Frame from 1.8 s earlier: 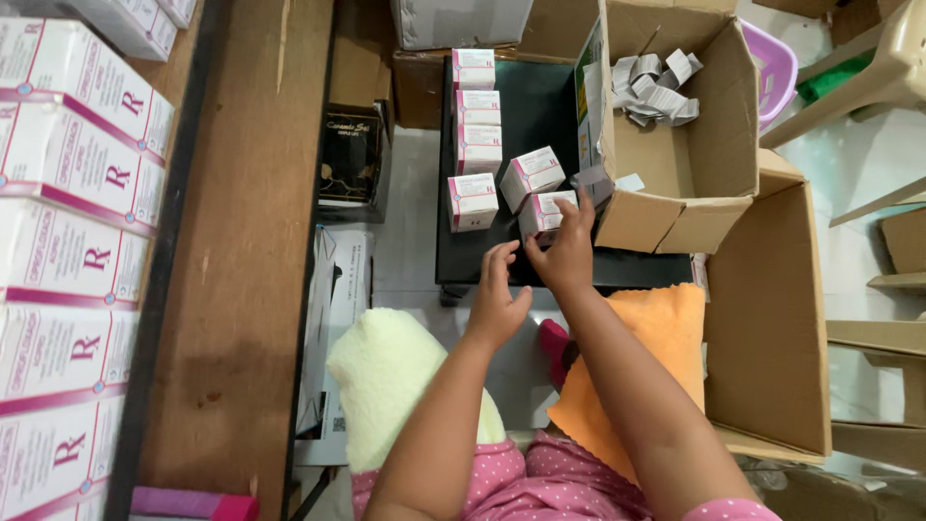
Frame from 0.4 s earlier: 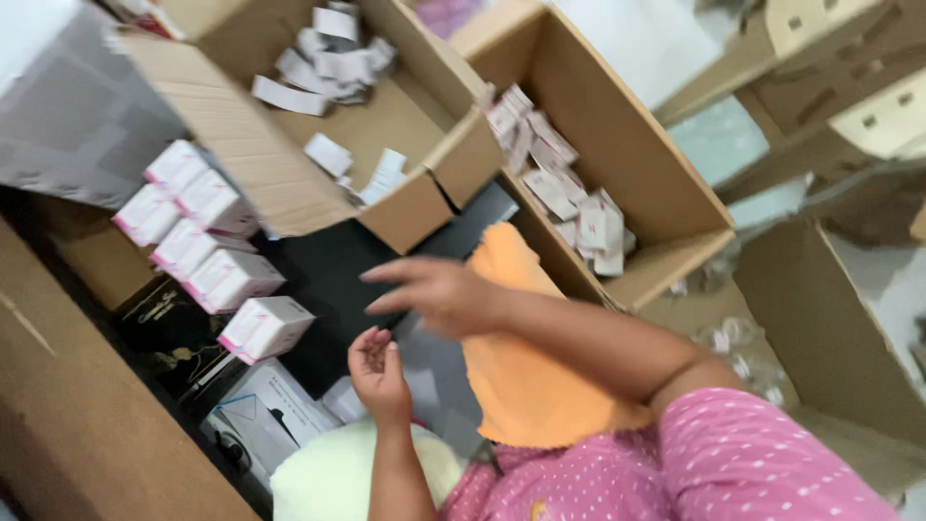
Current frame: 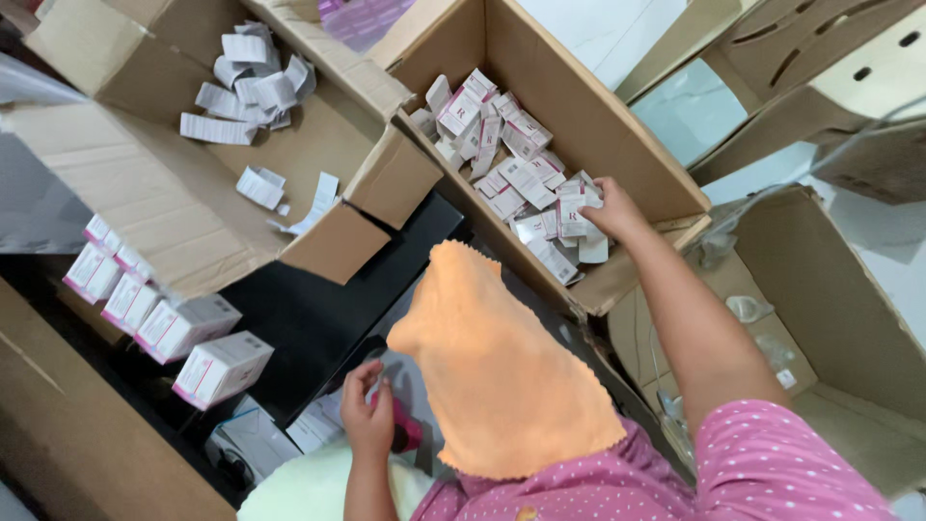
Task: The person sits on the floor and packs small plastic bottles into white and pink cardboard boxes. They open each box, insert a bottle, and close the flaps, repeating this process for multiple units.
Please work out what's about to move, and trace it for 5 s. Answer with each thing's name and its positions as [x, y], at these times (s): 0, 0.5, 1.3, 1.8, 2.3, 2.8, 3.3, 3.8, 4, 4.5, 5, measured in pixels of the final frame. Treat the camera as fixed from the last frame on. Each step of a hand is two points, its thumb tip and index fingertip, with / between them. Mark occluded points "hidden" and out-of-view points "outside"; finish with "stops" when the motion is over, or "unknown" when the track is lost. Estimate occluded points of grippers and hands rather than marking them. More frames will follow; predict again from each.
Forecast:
bunch of flat white and pink cartons: [521, 185] [532, 170] [519, 168] [527, 187] [568, 186] [379, 189] [307, 440] [272, 476] [168, 520] outside outside
white and pink folding carton: hidden hidden hidden hidden hidden hidden [324, 375] [312, 388] [289, 407] [275, 406] [267, 396]
left hand: [384, 381]/[376, 365] [397, 368]/[396, 360] [403, 379]/[407, 370] [401, 391]/[403, 382] [383, 394]/[381, 389] [349, 426]/[339, 420] [321, 459]/[320, 418] [310, 461]/[282, 441] outside/[197, 505] outside outside
right hand: [581, 212]/[597, 183] [554, 177]/[548, 190] [534, 172]/[520, 184] [540, 184]/[541, 190] [584, 198]/[566, 195] [454, 203]/[469, 149] [364, 401]/[361, 353] [362, 399]/[353, 369] [329, 430]/[311, 387] [322, 424]/[311, 378] [323, 397]/[318, 366]

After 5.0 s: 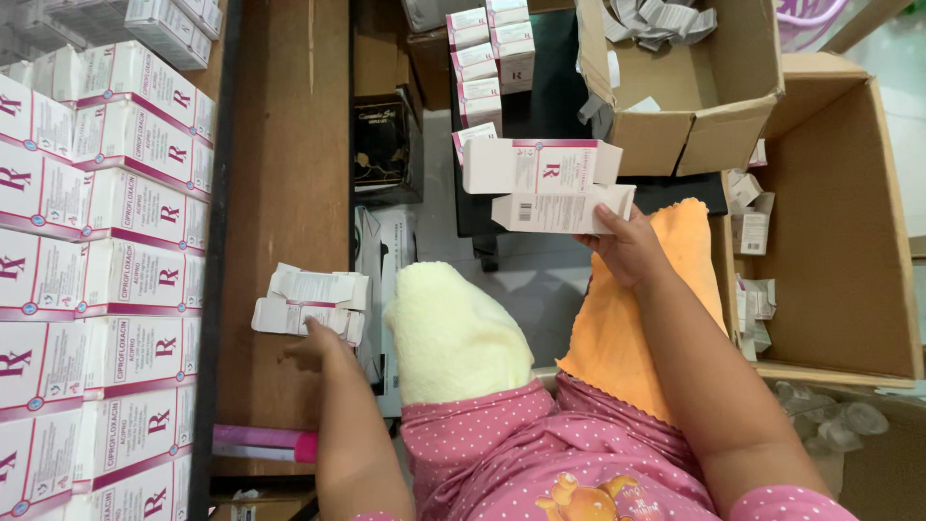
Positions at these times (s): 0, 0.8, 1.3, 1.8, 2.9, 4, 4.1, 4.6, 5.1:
white and pink folding carton: [550, 185] [549, 233] [544, 248] [556, 254] [545, 243] [556, 256] [561, 257] [536, 247] [547, 247]
left hand: [312, 310]/[302, 327] [562, 278]/[505, 204] [557, 283]/[517, 230] [556, 282]/[562, 253] [555, 276]/[558, 278] [560, 288]/[539, 252] [555, 285]/[546, 259] [537, 273]/[542, 266] [546, 279]/[526, 234]
right hand: [603, 205]/[594, 190] [617, 228]/[583, 190] [582, 243]/[583, 211] [590, 231]/[586, 223] [637, 198]/[600, 206] [554, 275]/[562, 236] [565, 274]/[575, 230] [570, 251]/[566, 238] [556, 240]/[547, 221]

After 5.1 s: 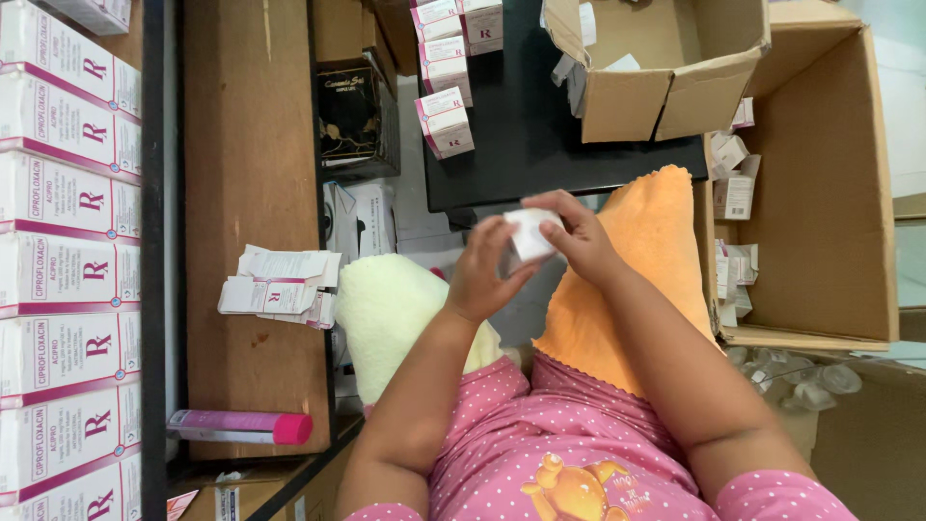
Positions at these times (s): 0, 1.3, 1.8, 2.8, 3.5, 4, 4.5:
white and pink folding carton: [531, 236] [502, 228] [509, 240] [490, 174] [523, 149] stops
left hand: [531, 269]/[508, 223] [501, 242]/[463, 196] [480, 228]/[473, 211] [485, 214]/[466, 171] [508, 237]/[483, 186] [569, 251]/[556, 214] [639, 246]/[657, 216]
right hand: [540, 228]/[530, 208] [539, 217]/[534, 216] [525, 235]/[527, 207] [618, 237]/[635, 203] [690, 409]/[697, 402] [655, 370]/[664, 366] [665, 294]/[681, 288]

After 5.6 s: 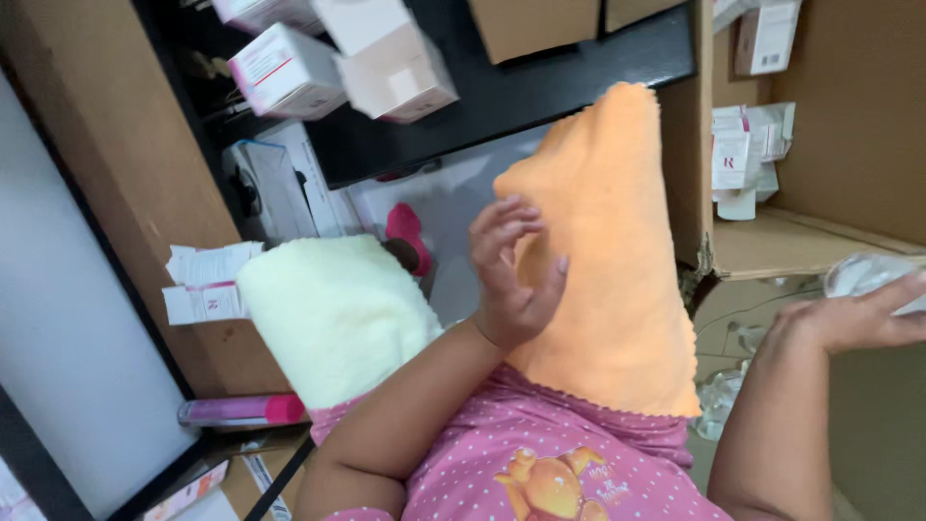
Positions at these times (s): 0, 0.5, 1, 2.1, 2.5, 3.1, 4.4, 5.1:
small clear plastic bottle: [872, 279] [351, 343] [343, 224] [431, 137] [431, 137] [431, 137] [414, 221] [413, 221]
folded white paper leaflet: hidden hidden hidden hidden outside [358, 250] [408, 235] [411, 247]
left hand: [556, 255]/[514, 222] [197, 288]/[173, 289] [206, 274]/[224, 269] [354, 275]/[337, 271] [358, 269]/[351, 268] [352, 252]/[371, 244] [442, 250]/[390, 191] [441, 253]/[392, 194]
right hand: [903, 277]/[925, 286] [411, 330]/[425, 278] [365, 213]/[364, 188] outside outside [395, 264]/[403, 242] [423, 207]/[431, 177] [422, 263]/[408, 192]

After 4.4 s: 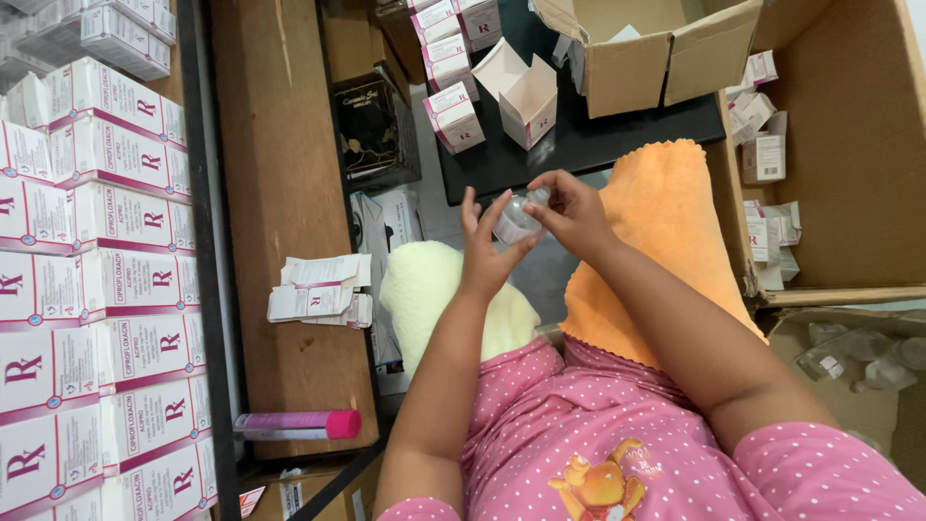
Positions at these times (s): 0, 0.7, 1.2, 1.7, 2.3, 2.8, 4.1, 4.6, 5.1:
bunch of flat white and pink cartons: [321, 291] [321, 291] [321, 291] [321, 291] [321, 291] [321, 291] [321, 291] [286, 299] [295, 307]
white and pink folding carton: [525, 101] [525, 101] [525, 101] [516, 139] [516, 172] [528, 172] [514, 149] [504, 148] [524, 155]
small clear plastic bottle: [519, 217] [512, 223] [534, 194] [580, 166] [532, 167] [542, 171] [527, 144] stops
folded white paper leaflet: [511, 229] [509, 240] [524, 210] [569, 175] hidden hidden hidden hidden hidden
left hand: [531, 242]/[505, 197] [531, 243]/[496, 206] [514, 217]/[492, 167] [520, 178]/[511, 167] [519, 216]/[525, 205] [518, 213]/[521, 209] [394, 239]/[380, 210] [301, 300]/[248, 327] [280, 322]/[258, 338]
right hand: [526, 208]/[534, 190] [522, 245]/[511, 203] [539, 210]/[538, 179] [590, 171]/[577, 154] [516, 187]/[542, 140] [525, 199]/[550, 152] [535, 175]/[550, 130] [555, 183]/[562, 153] [539, 184]/[549, 140]

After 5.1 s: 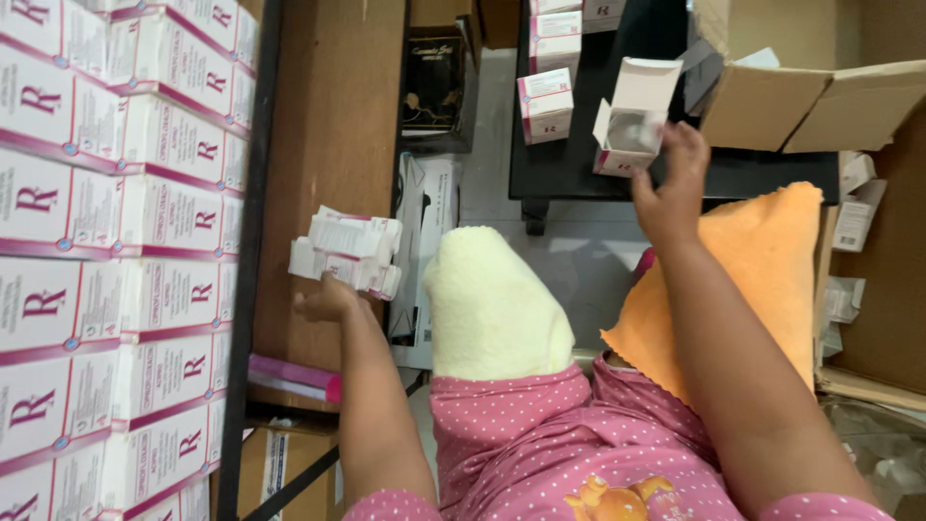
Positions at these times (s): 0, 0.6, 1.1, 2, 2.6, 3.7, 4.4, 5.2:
white and pink medicine box: [546, 106] [546, 106] [546, 106] [546, 106] [550, 106] [568, 64] stops
bunch of flat white and pink cartons: [349, 252] [356, 277] [356, 277] [356, 277] [356, 277] [356, 277] [336, 227] [335, 219]
white and pink folding carton: [629, 136] [617, 158] [616, 160] [633, 145] [588, 27] outside stops
folded white paper leaflet: hidden hidden hidden hidden hidden outside [670, 90] [670, 90]
flat white and pink carton: hidden hidden hidden hidden hidden hidden [353, 209] [320, 247]
left hand: [331, 264]/[305, 276] [604, 216]/[598, 151] [607, 208]/[593, 157] [579, 176]/[548, 150] [564, 168]/[516, 132] [563, 145]/[519, 119] [395, 222]/[360, 205] [339, 258]/[334, 262]
right hand: [637, 169]/[664, 125] [622, 174]/[650, 139] [627, 177]/[648, 134] [622, 171]/[626, 163] [582, 64]/[585, 51] outside [618, 168]/[616, 143] [623, 155]/[618, 144]

